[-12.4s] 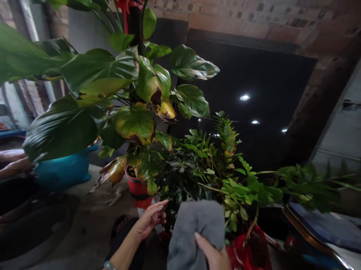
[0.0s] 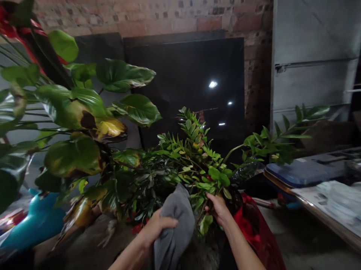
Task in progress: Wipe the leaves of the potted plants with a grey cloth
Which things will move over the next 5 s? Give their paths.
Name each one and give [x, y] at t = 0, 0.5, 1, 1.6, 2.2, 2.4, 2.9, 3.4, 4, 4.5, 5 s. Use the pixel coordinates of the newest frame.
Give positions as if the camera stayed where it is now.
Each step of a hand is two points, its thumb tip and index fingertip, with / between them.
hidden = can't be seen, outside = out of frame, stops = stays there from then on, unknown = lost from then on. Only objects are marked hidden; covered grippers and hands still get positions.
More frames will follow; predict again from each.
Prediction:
grey cloth: [175, 227] [170, 220] [161, 205] [161, 235] [157, 252] [148, 224] [158, 235] [172, 246] [162, 247] [159, 257] [150, 266]
left hand: [177, 217]/[179, 207] [170, 216]/[172, 205] [162, 207]/[162, 197] [161, 237]/[164, 222] [156, 255]/[161, 232] [143, 232]/[144, 213] [155, 242]/[156, 225] [170, 251]/[174, 230] [159, 252]/[163, 232] [148, 267]/[150, 252] outside/[142, 259]
right hand: [204, 192]/[208, 197] [206, 193]/[210, 197] [209, 195]/[210, 198] [206, 197]/[210, 199] [209, 197]/[211, 199] [210, 198]/[212, 200] [209, 197]/[211, 200] [210, 197]/[212, 201] stops

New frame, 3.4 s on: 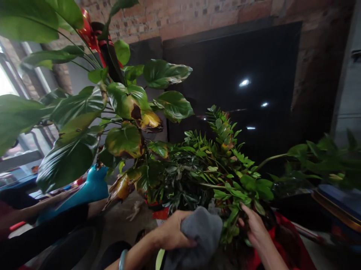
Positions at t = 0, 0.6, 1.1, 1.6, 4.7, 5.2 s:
grey cloth: [197, 237] [188, 234] [184, 243] [177, 247] [208, 205] [203, 238]
left hand: [195, 241]/[200, 223] [185, 238]/[189, 221] [175, 247]/[176, 235] [169, 258]/[169, 239] [205, 197]/[205, 186] [201, 241]/[204, 226]
right hand: [238, 202]/[240, 207] [239, 202]/[240, 206] [239, 204]/[241, 205] [237, 205]/[239, 206] [247, 207]/[249, 212] [246, 208]/[249, 215]

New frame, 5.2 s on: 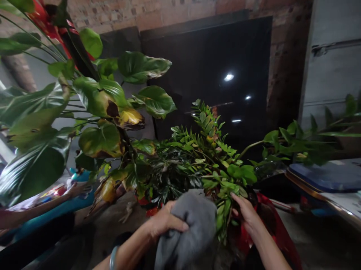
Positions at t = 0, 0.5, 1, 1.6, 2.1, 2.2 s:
grey cloth: [189, 227] [188, 239] [174, 237] [155, 222] [137, 224] [133, 224]
left hand: [187, 230]/[190, 216] [185, 248]/[189, 226] [168, 239]/[171, 219] [146, 231]/[148, 215] unknown
right hand: [229, 193]/[232, 200] [228, 194]/[231, 198] [229, 196]/[232, 198] [227, 195]/[230, 196] [223, 194]/[226, 193] [224, 193]/[226, 193]

